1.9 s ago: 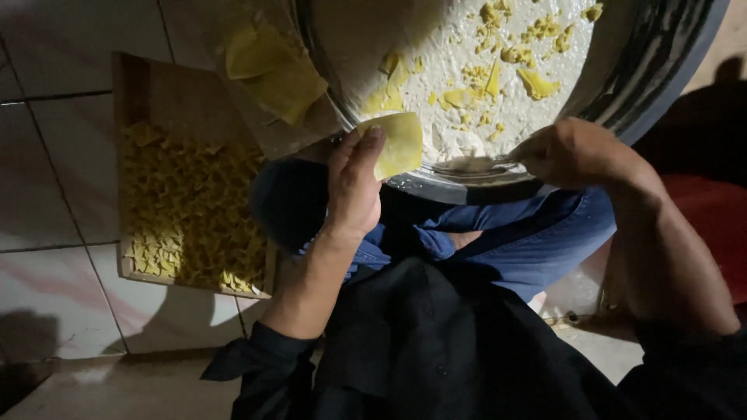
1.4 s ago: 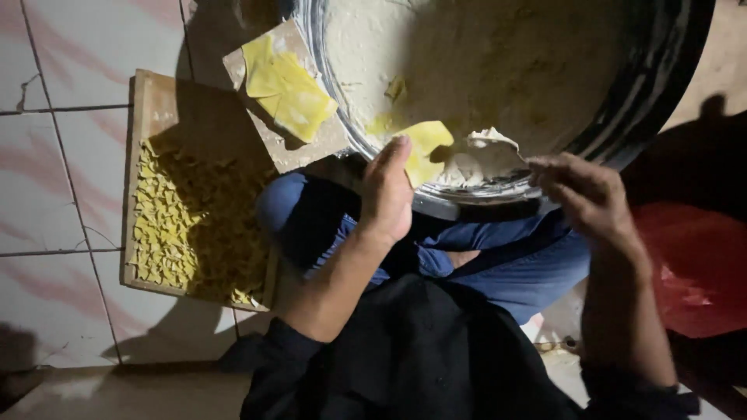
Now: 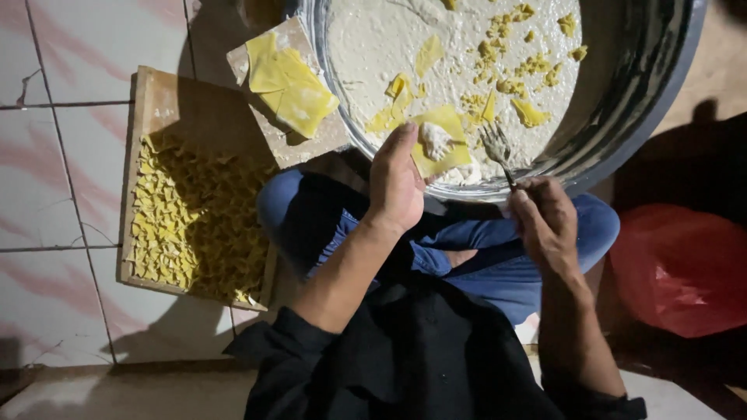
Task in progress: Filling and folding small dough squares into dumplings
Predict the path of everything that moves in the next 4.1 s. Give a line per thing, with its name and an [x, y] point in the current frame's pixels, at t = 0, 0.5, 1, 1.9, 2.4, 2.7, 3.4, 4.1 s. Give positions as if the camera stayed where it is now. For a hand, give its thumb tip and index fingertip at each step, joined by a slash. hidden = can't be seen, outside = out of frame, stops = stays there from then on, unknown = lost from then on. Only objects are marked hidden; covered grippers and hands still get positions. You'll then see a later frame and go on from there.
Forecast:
metal fork: [505, 170] [493, 179] [478, 185] [486, 187] [501, 185] [539, 172] [503, 159] [543, 161]
yellow dough square: [438, 141] [422, 143] [430, 153] [432, 155] [444, 187] [429, 167] [427, 160] [460, 180]
left hand: [409, 116]/[426, 126] [400, 118]/[417, 132] [404, 132]/[419, 145] [409, 139]/[422, 144] [443, 162]/[419, 188] [407, 143]/[423, 160] [397, 133]/[418, 143] [450, 205]/[454, 179]
right hand: [518, 193]/[511, 190] [508, 201]/[502, 189] [501, 200]/[491, 190] [505, 201]/[498, 195] [538, 186]/[520, 191] [573, 184]/[563, 185] [495, 183]/[504, 175] [485, 186]/[503, 168]

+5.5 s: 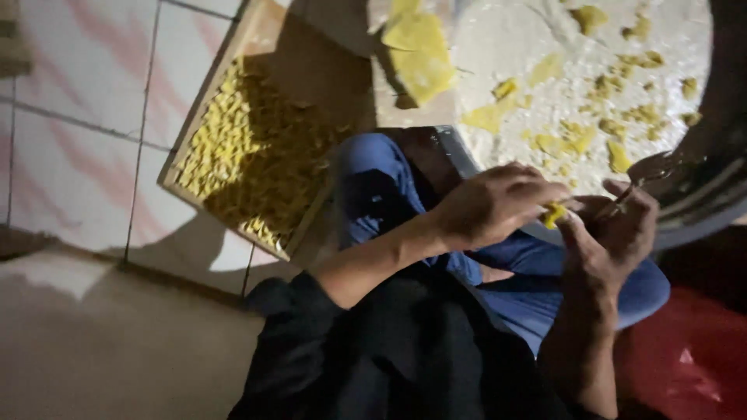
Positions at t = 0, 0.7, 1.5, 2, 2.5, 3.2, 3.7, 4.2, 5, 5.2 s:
metal fork: [630, 190] [599, 164] [580, 171] [574, 177] [570, 169] [568, 202] [568, 199] [564, 194] [581, 182] [590, 184]
yellow dough square: [553, 213] [285, 58] hidden hidden hidden hidden hidden hidden hidden hidden
yellow dough square: hidden hidden hidden [431, 71] [419, 55] [466, 118] [472, 133] [466, 130] [530, 129] [539, 152]
left hand: [537, 209]/[567, 189] [283, 66]/[280, 64] [340, 108]/[341, 116] [323, 99]/[324, 88] [426, 87]/[423, 92] [485, 88]/[494, 87] [485, 100]/[489, 101] [469, 100]/[482, 101] [522, 99]/[546, 107] [547, 121]/[557, 145]
right hand: [565, 210]/[612, 188] [572, 190]/[586, 185] [569, 186]/[566, 195] [553, 192]/[572, 186] [550, 189]/[567, 179] [609, 218]/[578, 201] [609, 209]/[573, 197] [589, 204]/[572, 196] [582, 223]/[588, 195] [600, 208]/[591, 201]

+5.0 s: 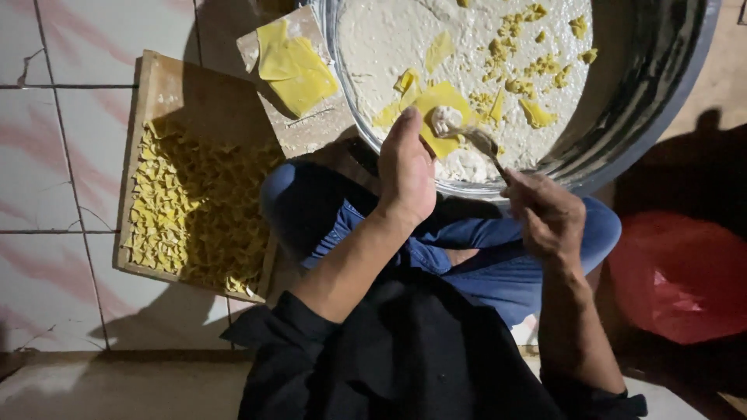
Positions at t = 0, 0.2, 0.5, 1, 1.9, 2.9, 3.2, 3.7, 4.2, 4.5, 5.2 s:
metal fork: [496, 162] [504, 162] [505, 167] [508, 178] [552, 147] [487, 169] [517, 164] [533, 161] [558, 175] [552, 181] [512, 154]
yellow dough square: [444, 119] [459, 138] [445, 130] [437, 133] [451, 172] [441, 141] [431, 142] [468, 167] [485, 170] [488, 178] [463, 179]
left hand: [408, 106]/[434, 106] [437, 121]/[455, 139] [420, 113]/[440, 133] [405, 120]/[425, 107] [443, 147]/[452, 172] [416, 118]/[433, 113] [404, 115]/[423, 122] [450, 153]/[459, 158] [470, 189]/[461, 179] [471, 185]/[472, 179] [456, 184]/[460, 167]
right hand: [508, 202]/[507, 172] [519, 183]/[510, 178] [533, 193]/[521, 181] [535, 195]/[521, 188] [623, 154]/[586, 161] [517, 188]/[506, 177] [526, 190]/[530, 184] [481, 182]/[493, 170] [499, 186]/[515, 170] [492, 189]/[506, 182] [469, 188]/[512, 147]

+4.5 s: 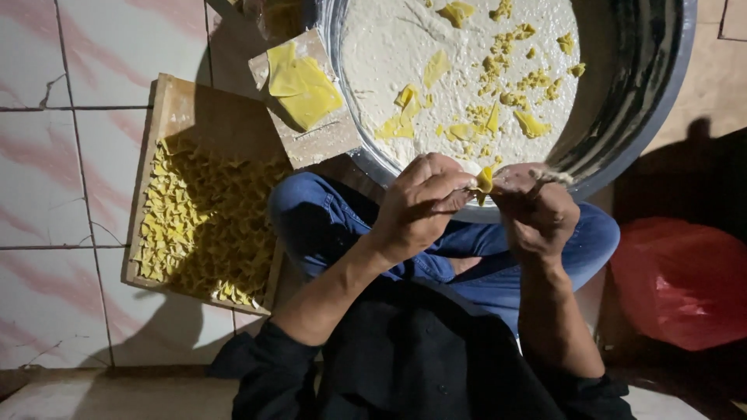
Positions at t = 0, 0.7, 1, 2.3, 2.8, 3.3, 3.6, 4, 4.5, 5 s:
metal fork: [544, 182] [506, 158] [500, 142] [493, 156] [488, 158] [487, 156] [485, 151] [484, 156] [482, 154] [424, 104]
yellow dough square: [484, 184] [458, 187] [459, 184] [207, 141] hidden hidden hidden hidden hidden hidden
left hand: [467, 187]/[468, 182] [453, 187]/[456, 171] [447, 186]/[459, 179] [210, 147]/[213, 143] [216, 156]/[220, 155] [220, 140]/[211, 127] [262, 105]/[258, 90] [322, 116]/[316, 112] [315, 114]/[311, 115] [306, 106]/[304, 111]
right hand: [488, 192]/[501, 184] [466, 192]/[505, 151] [475, 182]/[499, 145] [471, 173]/[475, 165] [467, 176]/[468, 168] [472, 175]/[471, 172] [477, 171]/[478, 157] [472, 178]/[475, 161] [467, 179]/[469, 162] [412, 136]/[406, 134]

